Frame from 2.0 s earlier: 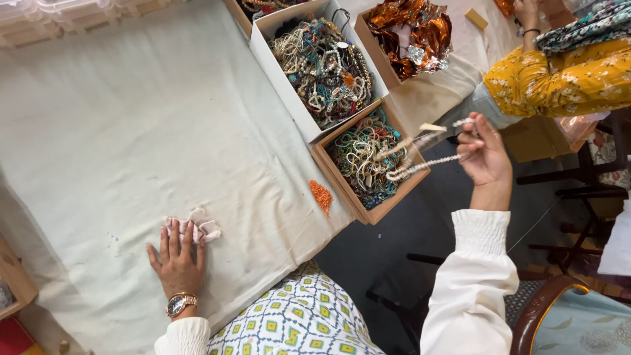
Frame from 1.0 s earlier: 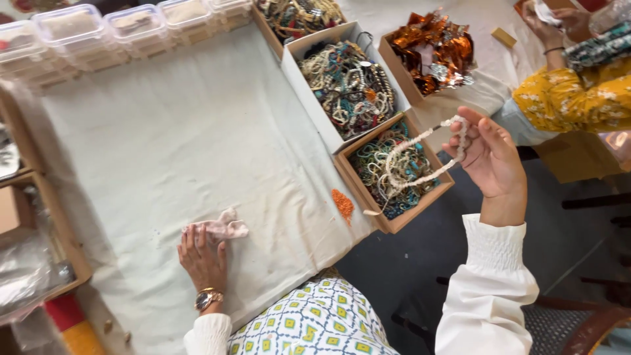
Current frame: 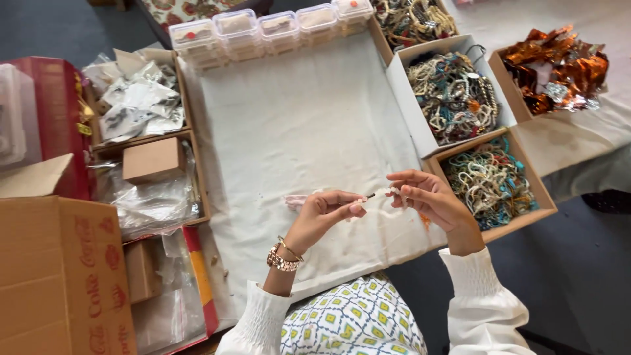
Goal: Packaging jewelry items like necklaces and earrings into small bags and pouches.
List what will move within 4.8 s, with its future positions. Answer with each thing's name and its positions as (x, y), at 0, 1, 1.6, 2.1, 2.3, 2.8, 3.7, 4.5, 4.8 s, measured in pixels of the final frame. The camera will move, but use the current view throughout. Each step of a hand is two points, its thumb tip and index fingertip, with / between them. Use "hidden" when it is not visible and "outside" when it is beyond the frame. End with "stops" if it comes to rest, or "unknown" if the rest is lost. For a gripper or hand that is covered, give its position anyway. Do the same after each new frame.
white bead necklace: (380, 194) (382, 173) (373, 169) (353, 166) (350, 163) (350, 170) (335, 180) (311, 180) (313, 178)
left hand: (354, 204)/(362, 199) (363, 199)/(370, 197) (330, 203)/(329, 192) (300, 195)/(301, 188) (302, 195)/(302, 185) (307, 196)/(300, 186) (286, 198)/(283, 189) (277, 198)/(277, 188) (279, 198)/(276, 193)
right hand: (406, 189)/(392, 178) (406, 146)/(401, 143) (435, 127)/(429, 123) (408, 139)/(399, 128) (404, 143)/(399, 134) (397, 151)/(396, 139) (386, 166)/(383, 158) (348, 177)/(342, 161) (355, 174)/(354, 163)

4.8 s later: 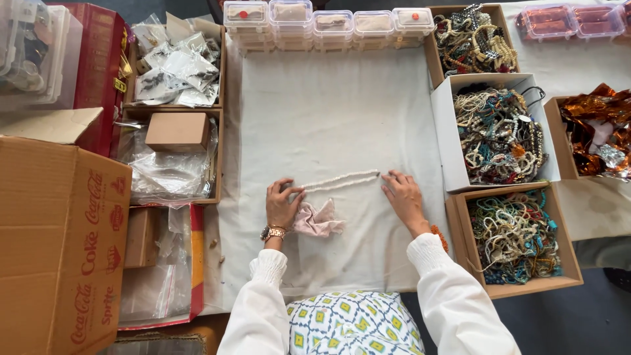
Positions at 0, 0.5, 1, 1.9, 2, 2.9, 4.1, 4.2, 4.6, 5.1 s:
small pink cloth: (317, 219) (317, 219) (317, 219) (346, 180) (310, 184) (347, 181) (332, 181) (361, 175) (306, 181) (349, 173)
right hand: (383, 186)/(384, 175) (372, 184)/(372, 177) (377, 175)/(377, 171) (350, 188)/(349, 178) (324, 195)/(316, 181) (357, 193)/(345, 177) (339, 194)/(329, 181) (365, 184)/(359, 172) (319, 204)/(307, 188) (354, 185)/(346, 172)

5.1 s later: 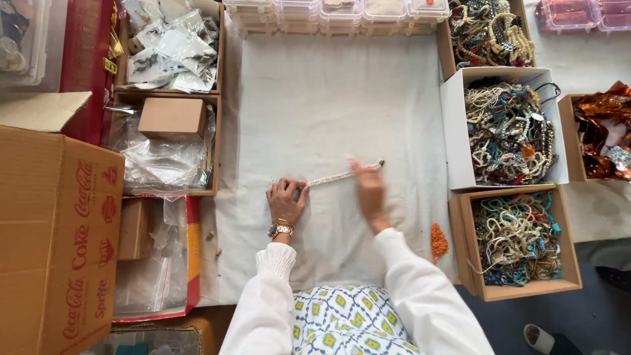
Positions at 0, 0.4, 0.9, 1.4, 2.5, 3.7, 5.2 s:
small pink cloth: (357, 168) (358, 168) (338, 174) (385, 173) (378, 171) (368, 173) (365, 168)
right hand: (359, 176)/(351, 163) (366, 180)/(355, 166) (346, 183)/(334, 169) (383, 171)/(379, 160) (382, 169)/(380, 156) (371, 170)/(365, 160) (368, 172)/(366, 159)

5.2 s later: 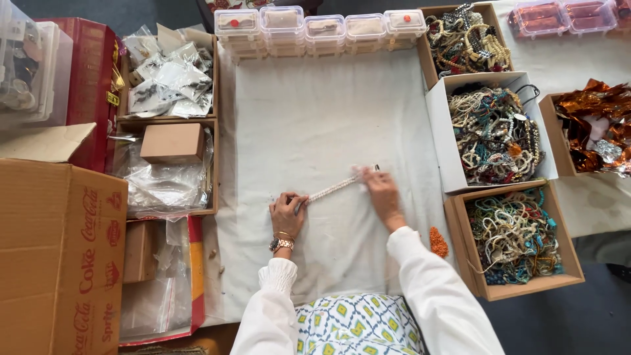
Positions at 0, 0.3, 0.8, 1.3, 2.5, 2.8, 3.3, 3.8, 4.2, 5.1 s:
small pink cloth: (363, 177) (330, 188) (388, 173) (420, 171) stops
right hand: (367, 181)/(364, 168) (333, 199)/(324, 187) (388, 173)/(387, 160) (378, 181)/(371, 170) (373, 176)/(373, 170) (385, 181)/(383, 174) (381, 177)/(377, 168) (382, 178)/(379, 169) (384, 178)/(380, 170) (379, 174)/(382, 169)

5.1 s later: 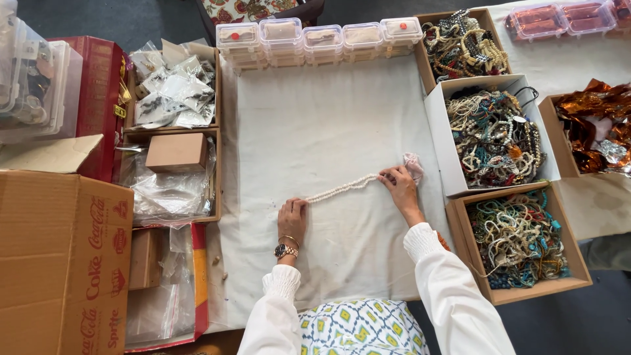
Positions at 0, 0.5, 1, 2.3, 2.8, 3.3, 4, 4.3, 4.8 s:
left hand: (305, 206)/(305, 201) (309, 205)/(306, 202) (309, 205)/(306, 204) outside unknown
right hand: (378, 178)/(381, 173) (380, 178)/(379, 171) (379, 178)/(380, 172) (360, 191)/(358, 179) stops

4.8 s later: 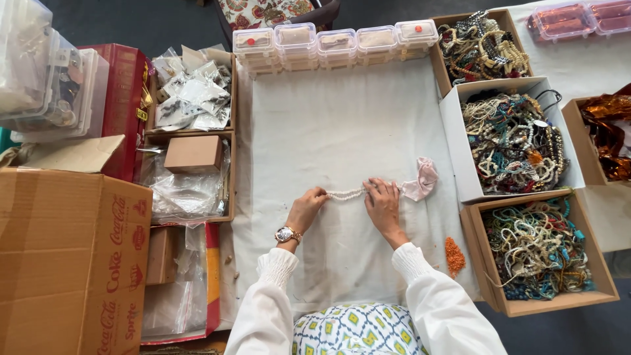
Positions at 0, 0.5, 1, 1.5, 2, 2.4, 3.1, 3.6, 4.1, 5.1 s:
white bead necklace: (353, 193) (355, 196) (346, 207) (331, 215) (332, 214) (328, 199) (374, 193) (361, 191) (352, 192) (350, 199)
left hand: (324, 200)/(326, 197) (326, 196)/(327, 194) (333, 192)/(332, 193) (336, 194)/(333, 188) (332, 219)/(330, 214) (316, 201)/(319, 199) (359, 189)/(364, 187) (332, 191)/(332, 186) (344, 204)/(347, 197) (345, 202)/(345, 200)
right hand: (367, 195)/(365, 182) (370, 197)/(369, 188) (357, 227)/(360, 225) (343, 226)/(340, 219) (350, 207)/(338, 192) (344, 218)/(341, 196) (344, 223)/(345, 203) (348, 216)/(348, 194) (355, 205)/(350, 188) (355, 211)/(354, 203)

